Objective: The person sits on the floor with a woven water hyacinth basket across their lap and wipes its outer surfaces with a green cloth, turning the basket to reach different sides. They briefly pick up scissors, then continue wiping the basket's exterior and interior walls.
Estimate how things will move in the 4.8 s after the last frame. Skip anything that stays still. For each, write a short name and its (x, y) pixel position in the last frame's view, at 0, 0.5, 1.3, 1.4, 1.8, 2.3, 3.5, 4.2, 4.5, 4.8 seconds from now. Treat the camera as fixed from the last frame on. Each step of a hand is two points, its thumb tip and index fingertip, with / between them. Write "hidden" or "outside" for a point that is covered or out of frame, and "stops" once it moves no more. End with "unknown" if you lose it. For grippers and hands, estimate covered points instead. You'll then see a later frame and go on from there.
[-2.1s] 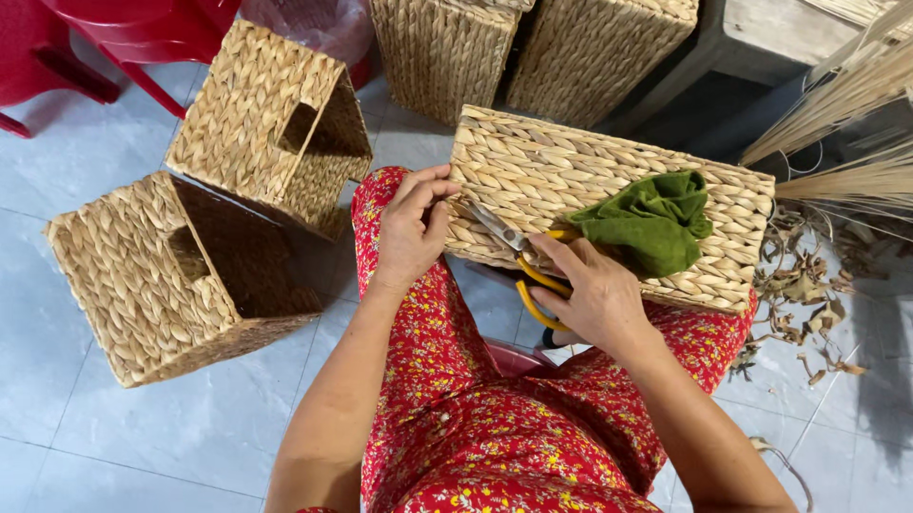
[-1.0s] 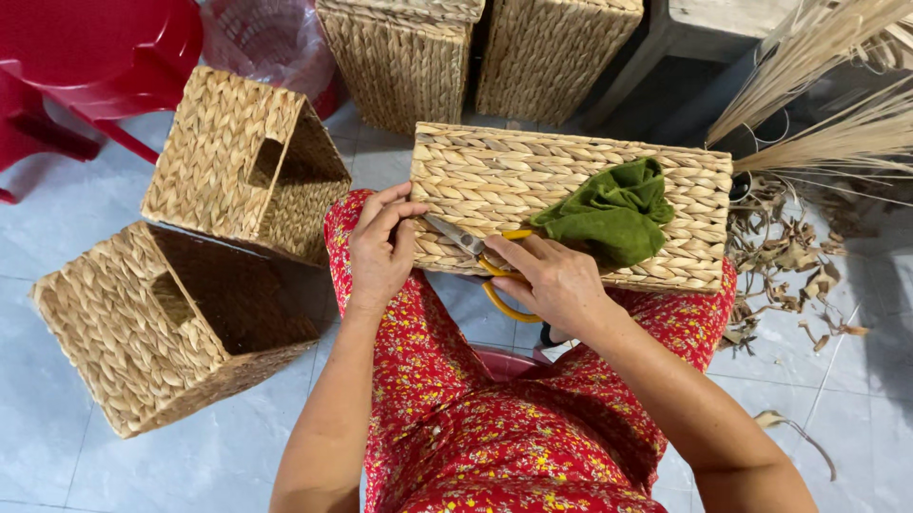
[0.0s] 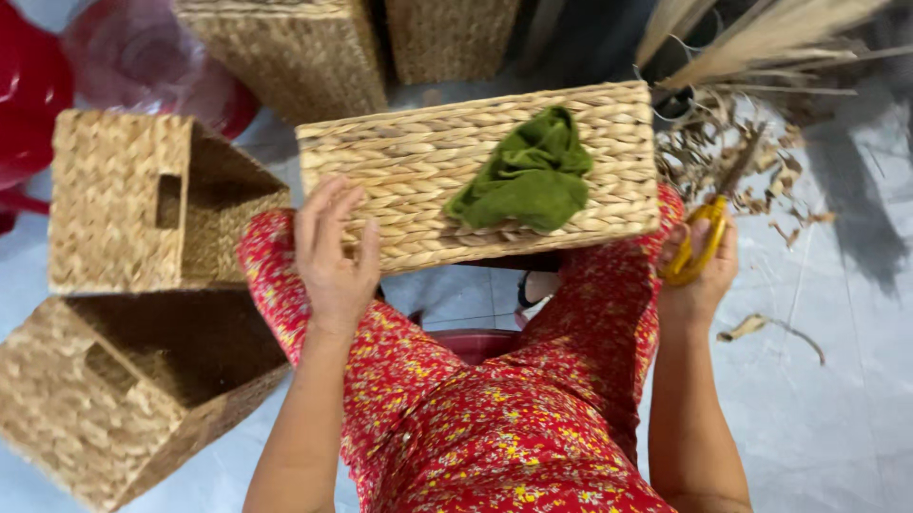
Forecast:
woven water hyacinth basket: (478, 177) (485, 185) (485, 185) (485, 185) (485, 185) (485, 185) (473, 179) (463, 173) (447, 183) (480, 193)
green cloth: (528, 177) (554, 192) (457, 218) (455, 221) (442, 244) (436, 248) (599, 176) (594, 191) (666, 227) (692, 236)
yellow-handled scissors: (710, 217) (685, 229) (692, 154) (689, 143) (678, 118) hidden (689, 95) stops
left hand: (375, 218)/(363, 190) (556, 261)/(565, 202) (443, 241)/(414, 207) (440, 246)/(411, 213) (424, 275)/(397, 239) (418, 279)/(388, 244) (425, 186)/(431, 169) (504, 98)/(494, 58) (583, 78)/(567, 68) (616, 79)/(588, 92)
right hand: (700, 221)/(707, 210) (680, 237)/(667, 226) (683, 142)/(672, 148) (678, 131)/(667, 135) (677, 95)/(671, 106) (694, 111)/(688, 110) (595, 190)/(627, 141) (577, 222)/(605, 185) (659, 239)/(686, 216) (714, 250)/(717, 229)

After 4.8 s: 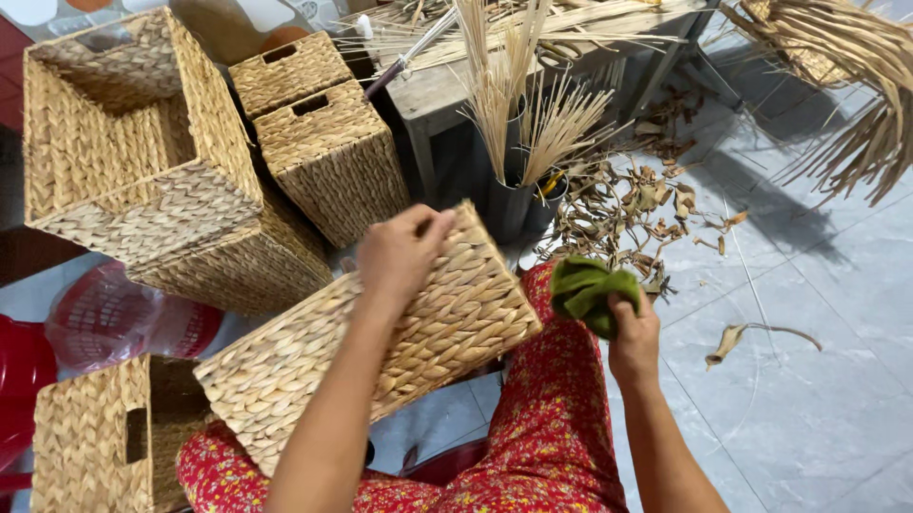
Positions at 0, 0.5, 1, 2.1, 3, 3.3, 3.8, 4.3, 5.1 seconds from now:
woven water hyacinth basket: (374, 335) (428, 322) (420, 338) (418, 337) (425, 339) (421, 340) (432, 335) (429, 327) (425, 323)
green cloth: (591, 292) (585, 272) (399, 404) (376, 424) (414, 342) (475, 294) (422, 342) (361, 475) (374, 472)
left hand: (448, 215)/(440, 226) (267, 315)/(287, 324) (269, 335)/(288, 356) (257, 353)/(280, 362) (275, 344)/(288, 368) (298, 332)/(310, 356) (299, 328)/(314, 351) (285, 333)/(308, 355) (263, 337)/(294, 346)
right hand: (618, 296)/(613, 277) (609, 278)/(585, 262) (419, 441)/(414, 392) (398, 437)/(385, 416) (455, 363)/(429, 345) (482, 332)/(472, 300) (454, 354)/(430, 342) (410, 494)/(378, 487) (415, 504)/(398, 494)

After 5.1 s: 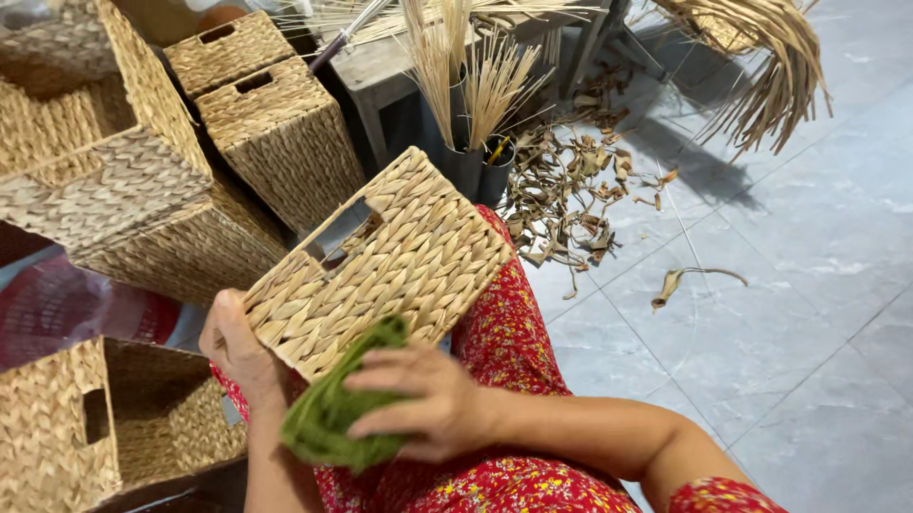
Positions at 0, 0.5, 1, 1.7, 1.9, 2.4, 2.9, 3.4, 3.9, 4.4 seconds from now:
woven water hyacinth basket: (382, 271) (387, 276) (395, 271) (378, 277) (376, 274) (371, 285) (364, 283) (317, 271) (335, 259) (347, 282)
green cloth: (342, 406) (479, 255) (366, 394) (324, 417) (352, 388) (450, 271) (473, 253) (492, 247) (512, 208) (501, 222)
left hand: (220, 298)/(254, 308) (245, 295)/(270, 314) (239, 295)/(261, 318) (219, 303)/(249, 318) (220, 304)/(253, 311) (274, 271)/(269, 246) (323, 230)/(319, 220) (224, 263)/(229, 251) (207, 263)/(211, 250) (200, 269)/(204, 251)
right hand: (385, 434)/(367, 421) (487, 283)/(483, 263) (397, 417)/(388, 401) (369, 436)/(347, 416) (378, 403)/(361, 381) (476, 270)/(474, 240) (503, 246)/(502, 227) (515, 239)/(511, 224) (519, 192)/(507, 183) (504, 202)/(498, 196)

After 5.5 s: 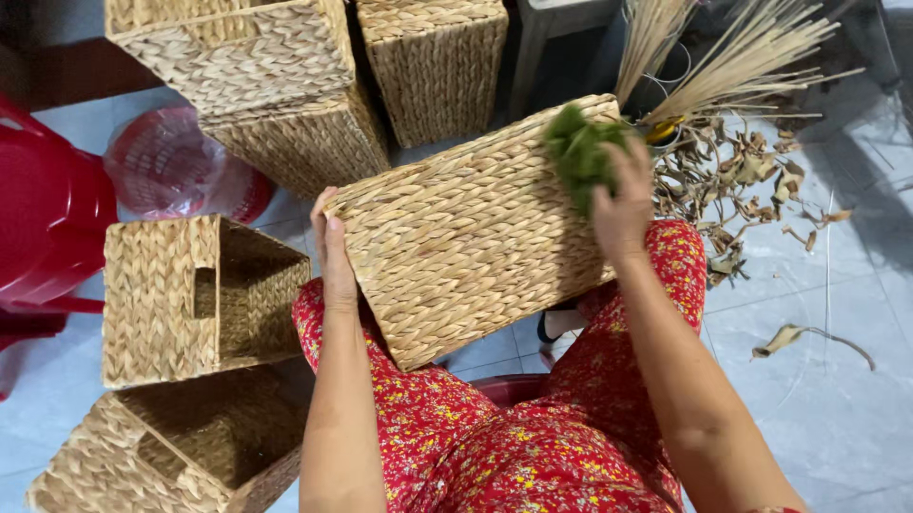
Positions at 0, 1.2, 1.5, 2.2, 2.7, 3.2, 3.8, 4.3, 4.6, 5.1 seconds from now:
green cloth: (585, 154) (427, 254) (455, 259) (407, 332) (593, 235) (437, 262) (403, 244) (605, 126) (421, 195) (595, 127)
right hand: (595, 186)/(589, 149) (447, 282)/(426, 274) (481, 279)/(459, 275) (447, 363)/(419, 358) (590, 266)/(583, 231) (468, 281)/(439, 275) (434, 276)/(404, 255) (601, 162)/(600, 121) (437, 224)/(406, 200) (597, 163)/(584, 123)

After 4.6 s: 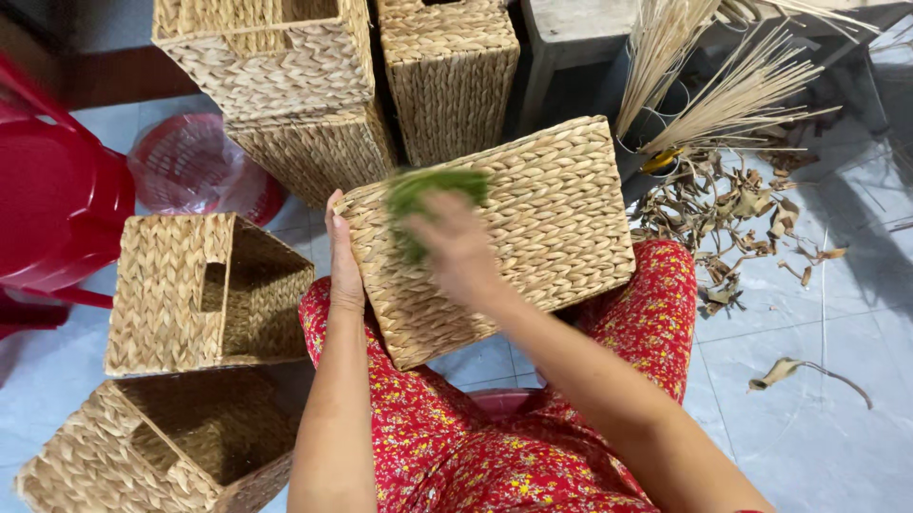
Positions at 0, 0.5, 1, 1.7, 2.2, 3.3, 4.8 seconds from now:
green cloth: (428, 207) (595, 154) (397, 273) (491, 249) (561, 238) (567, 264) (588, 175)
left hand: (333, 210)/(340, 184) (342, 208)/(347, 180) (344, 201)/(339, 172) (351, 211)/(343, 181) stops
right hand: (441, 236)/(413, 211) (596, 187)/(585, 149) (425, 315)/(384, 298) (496, 285)/(473, 262) (567, 264)/(548, 243) (561, 292)/(551, 268) (587, 202)/(581, 174)

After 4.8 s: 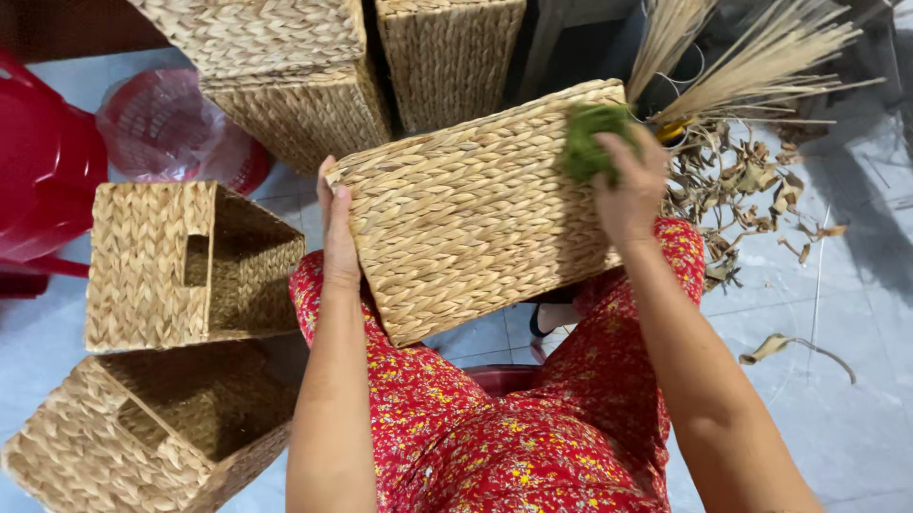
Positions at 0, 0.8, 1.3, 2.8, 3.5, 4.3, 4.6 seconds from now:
green cloth: (595, 143) (554, 128) (393, 248) (567, 245) (605, 179) (595, 129) (648, 175)
left hand: (340, 185)/(332, 152) (330, 178)/(334, 149) (327, 177)/(331, 148) (329, 179)/(331, 149) (332, 177)/(334, 148) (329, 175)/(333, 146) (327, 170)/(327, 139)
right hand: (592, 172)/(588, 142) (570, 160)/(552, 134) (421, 280)/(395, 264) (565, 274)/(550, 251) (604, 208)/(596, 180) (595, 162)/(592, 118) (643, 153)/(640, 142)

